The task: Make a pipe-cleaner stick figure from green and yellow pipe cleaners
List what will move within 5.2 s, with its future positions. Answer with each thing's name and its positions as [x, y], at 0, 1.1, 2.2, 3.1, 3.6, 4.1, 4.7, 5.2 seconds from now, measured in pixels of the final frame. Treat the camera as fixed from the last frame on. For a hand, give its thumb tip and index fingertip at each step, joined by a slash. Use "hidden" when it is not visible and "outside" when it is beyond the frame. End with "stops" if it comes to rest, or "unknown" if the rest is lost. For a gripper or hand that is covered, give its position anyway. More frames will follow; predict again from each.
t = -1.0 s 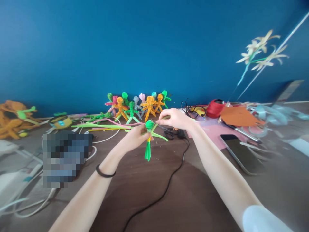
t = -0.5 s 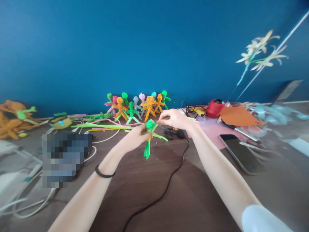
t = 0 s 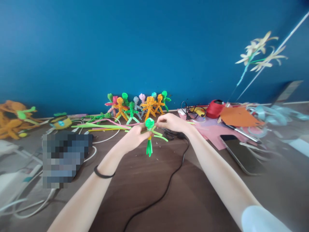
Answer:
green and yellow pipe-cleaner stick figure: [150, 131] [147, 129] [146, 128] [138, 122] [137, 123] [140, 126] [144, 129] [146, 129]
left hand: [153, 133]/[156, 131] [148, 131]/[151, 127] [149, 128]/[152, 124] [141, 121]/[138, 123] [139, 123]/[137, 123] [142, 126]/[138, 127] [146, 129]/[148, 127] [151, 130]/[150, 126]
right hand: [154, 125]/[159, 129] [151, 128]/[152, 127] [150, 127]/[150, 127] [143, 127]/[144, 134] [145, 129]/[142, 132] [145, 134]/[143, 135] [148, 127]/[151, 131] [151, 125]/[154, 129]

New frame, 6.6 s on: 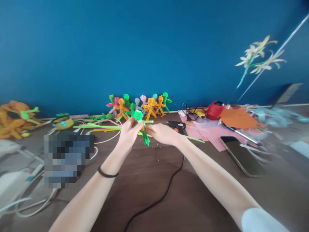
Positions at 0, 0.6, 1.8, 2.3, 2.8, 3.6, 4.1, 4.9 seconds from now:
green and yellow pipe-cleaner stick figure: [141, 124] [142, 127] [143, 126] [143, 128] [148, 131] [143, 126] [144, 129] [146, 127]
right hand: [146, 130]/[146, 135] [152, 127]/[152, 132] [149, 134]/[154, 139] [151, 133]/[155, 138] [157, 125]/[160, 131] [149, 134]/[153, 143] [155, 125]/[158, 132] [153, 121]/[158, 130]

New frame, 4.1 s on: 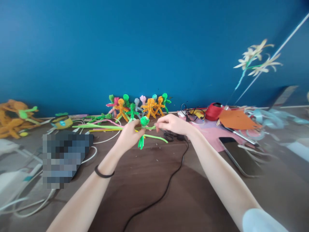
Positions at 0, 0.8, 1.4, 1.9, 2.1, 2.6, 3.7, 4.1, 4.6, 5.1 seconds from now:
green and yellow pipe-cleaner stick figure: [143, 129] [146, 128] [146, 129] [138, 125] [139, 127] [143, 129] [142, 130] [144, 129] [139, 125] [141, 126]
left hand: [144, 129]/[146, 129] [149, 127]/[150, 124] [151, 129]/[150, 127] [143, 123]/[140, 126] [143, 125]/[141, 128] [149, 129]/[148, 129] [146, 129]/[146, 130] [149, 128]/[148, 128] [145, 124]/[143, 126] [145, 126]/[143, 126]
right hand: [154, 126]/[158, 133] [152, 122]/[157, 131] [152, 122]/[158, 130] [148, 133]/[152, 141] [149, 133]/[153, 139] [154, 123]/[158, 130] [153, 124]/[157, 132] [153, 124]/[158, 131] [151, 131]/[151, 139] [151, 132]/[152, 139]

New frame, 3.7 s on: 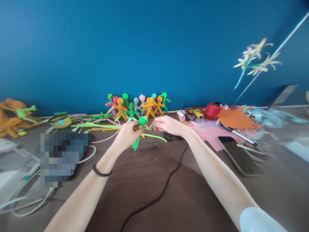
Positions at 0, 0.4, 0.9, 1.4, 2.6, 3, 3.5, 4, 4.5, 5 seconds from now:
left hand: [145, 128]/[144, 129] [148, 128]/[146, 128] [143, 123]/[141, 126] [144, 125]/[142, 126] [147, 124]/[146, 125] [144, 122]/[143, 124] [143, 124]/[138, 130] [146, 124]/[144, 125] [143, 123]/[142, 125] [145, 127]/[144, 128]
right hand: [152, 124]/[156, 132] [151, 123]/[156, 130] [149, 131]/[150, 139] [149, 132]/[151, 139] [151, 125]/[151, 131] [145, 134]/[155, 140] [150, 125]/[151, 132] [150, 125]/[153, 134] [150, 132]/[151, 141] [153, 126]/[155, 133]

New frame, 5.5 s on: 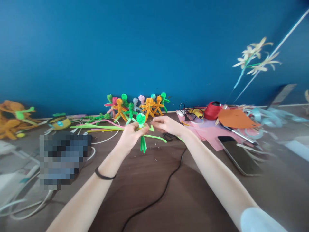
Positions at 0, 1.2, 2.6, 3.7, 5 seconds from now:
left hand: [151, 128]/[148, 129] [147, 129]/[145, 131] [145, 128]/[144, 129] [148, 127]/[147, 128] [145, 129]/[145, 129]
right hand: [150, 123]/[155, 130] [153, 126]/[153, 131] [149, 129]/[151, 134] [149, 126]/[154, 132] [148, 130]/[150, 135]

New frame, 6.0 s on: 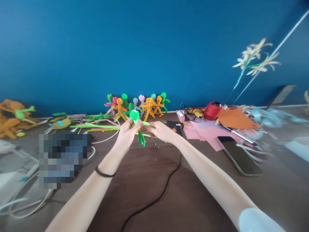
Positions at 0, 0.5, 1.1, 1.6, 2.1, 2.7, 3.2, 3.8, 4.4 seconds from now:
green and yellow pipe-cleaner stick figure: [137, 124] [140, 126] [143, 129] [142, 127] [143, 126] [137, 124] [140, 128] [143, 130] [144, 130]
left hand: [143, 122]/[141, 124] [141, 125]/[141, 128] [147, 129]/[146, 132] [147, 126]/[147, 130] [147, 125]/[145, 126] [139, 122]/[137, 125] [143, 127]/[138, 131] [145, 129]/[141, 133] [145, 129]/[144, 131]
right hand: [146, 127]/[150, 135] [144, 134]/[149, 139] [150, 125]/[150, 127] [147, 124]/[151, 132] [149, 123]/[150, 129] [142, 129]/[142, 136] [147, 127]/[146, 130] [148, 126]/[149, 130] [150, 125]/[150, 129]

